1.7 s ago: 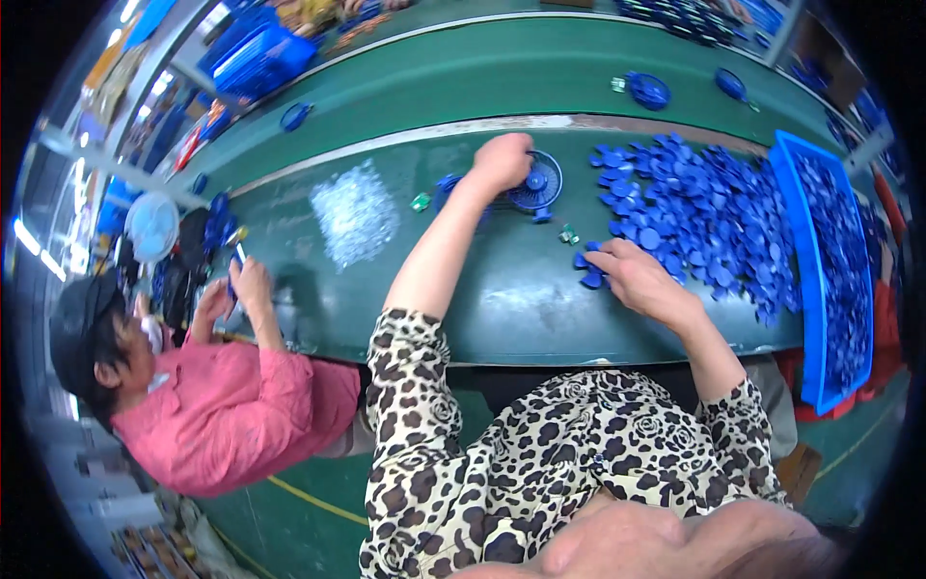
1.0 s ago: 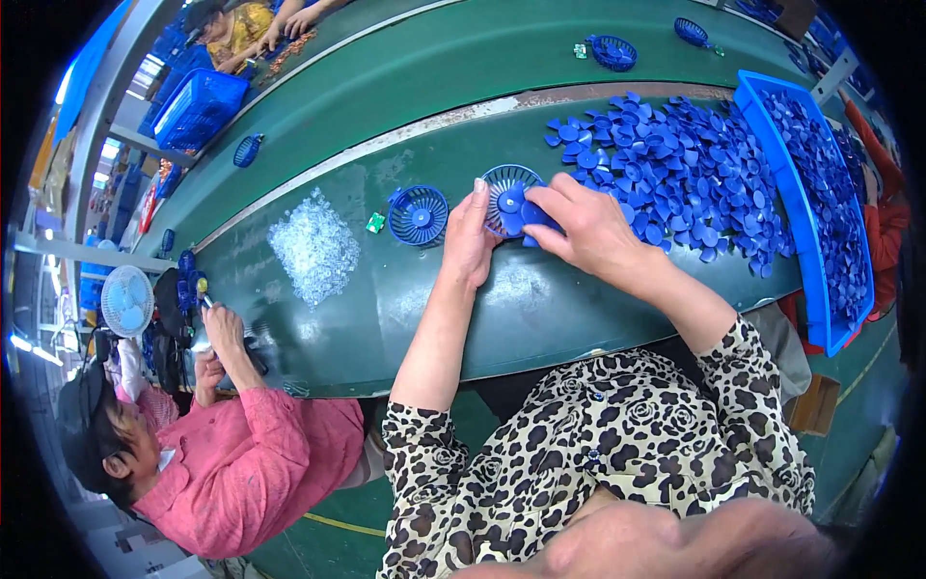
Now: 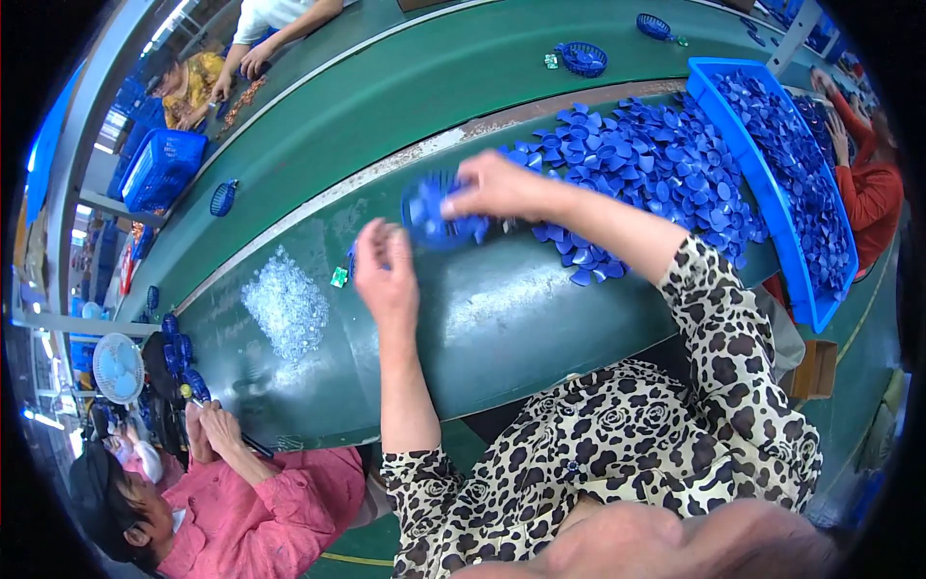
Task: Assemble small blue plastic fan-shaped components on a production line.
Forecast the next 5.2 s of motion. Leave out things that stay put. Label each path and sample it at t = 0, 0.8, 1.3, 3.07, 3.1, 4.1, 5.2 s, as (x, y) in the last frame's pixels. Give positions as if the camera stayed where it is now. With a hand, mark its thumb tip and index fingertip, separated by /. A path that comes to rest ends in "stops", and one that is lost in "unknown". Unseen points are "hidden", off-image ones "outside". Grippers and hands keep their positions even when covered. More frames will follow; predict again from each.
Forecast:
blue round fan grille housing: (440, 211) (485, 91) stops
blue fan blade: (440, 214) (484, 92) stops
blue round fan grille housing: (354, 258) (439, 241) (427, 229) (418, 63) stops
blue fan blade: (521, 156) (492, 147) (473, 239) (419, 64) stops
blue round fan grille housing: (223, 198) (223, 198) (223, 198) (223, 198) (223, 198) (292, 150) (425, 268)
blue fan blade: hidden hidden hidden (504, 184) (498, 184) (460, 288) (470, 275)
left hand: (401, 235)/(386, 223) (420, 238)/(417, 233) (406, 223)/(422, 219) (456, 235)/(452, 227) (454, 237)/(450, 229) (308, 161)/(308, 161) (425, 234)/(446, 234)
right hand: (451, 210)/(461, 199) (495, 160)/(506, 142) (488, 249)/(484, 217) (520, 189)/(519, 165) (514, 194)/(512, 168) (508, 315)/(497, 285) (502, 274)/(497, 243)

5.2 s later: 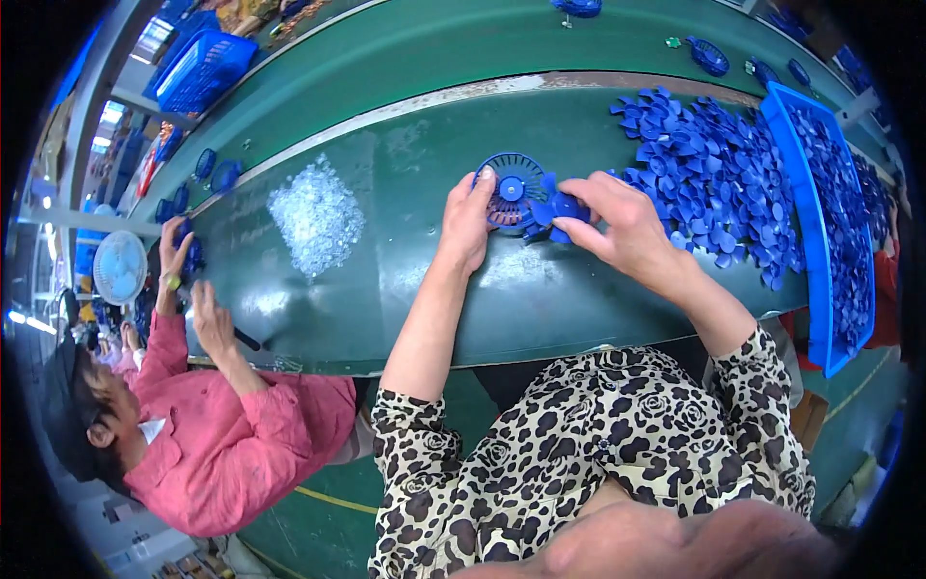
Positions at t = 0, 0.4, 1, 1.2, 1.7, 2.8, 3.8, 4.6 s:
blue round fan grille housing: (509, 190) (485, 196) (504, 185) (507, 179) (535, 180) (628, 44) stops
blue fan blade: (554, 210) (502, 195) (513, 192) (510, 185) (531, 185) (628, 44) stops
blue fan blade: hidden hidden hidden hidden hidden (522, 163) (501, 163) (502, 155)
blue fan blade: hidden hidden hidden hidden hidden hidden (545, 231) (574, 239)
blue round fan grille housing: (226, 177) (226, 177) (226, 177) (226, 177) (226, 177) (226, 177) (226, 177) (296, 129)
left hand: (487, 168)/(506, 175) (517, 182)/(515, 175) (519, 190)/(510, 176) (515, 188)/(506, 171) (508, 186)/(495, 167) (507, 186)/(497, 164) (490, 172)/(482, 156) (281, 112)/(279, 118)
right hand: (564, 225)/(567, 193) (528, 202)/(521, 175) (542, 192)/(541, 161) (543, 189)/(543, 148) (527, 187)/(539, 179) (532, 180)/(515, 139) (551, 243)/(545, 221) (585, 246)/(575, 222)

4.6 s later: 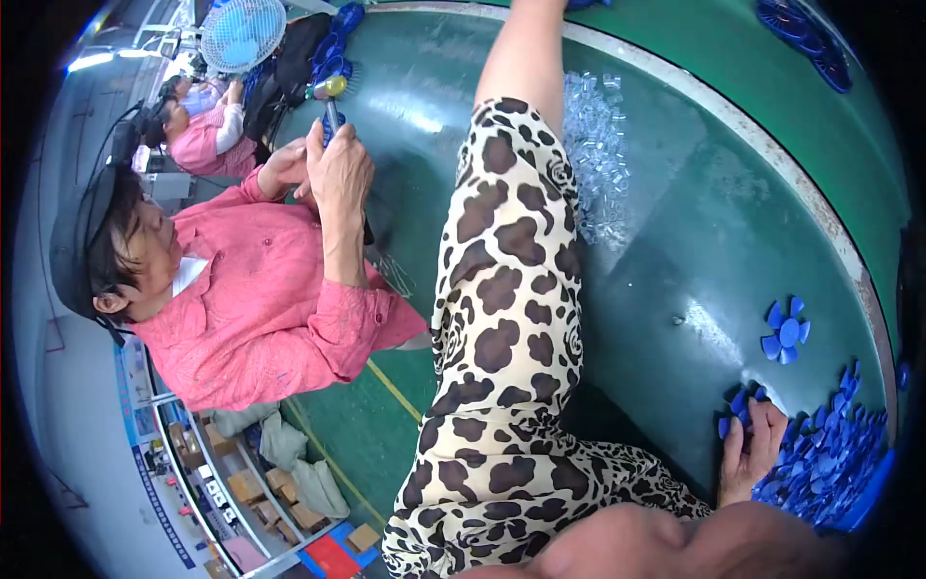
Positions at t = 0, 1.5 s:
blue fan blade: (741, 413) (714, 455)
blue round fan grille housing: (582, 4) (786, 525)
left hand: outside (781, 337)/(786, 335)
right hand: (740, 426)/(756, 405) (711, 467)/(732, 448)

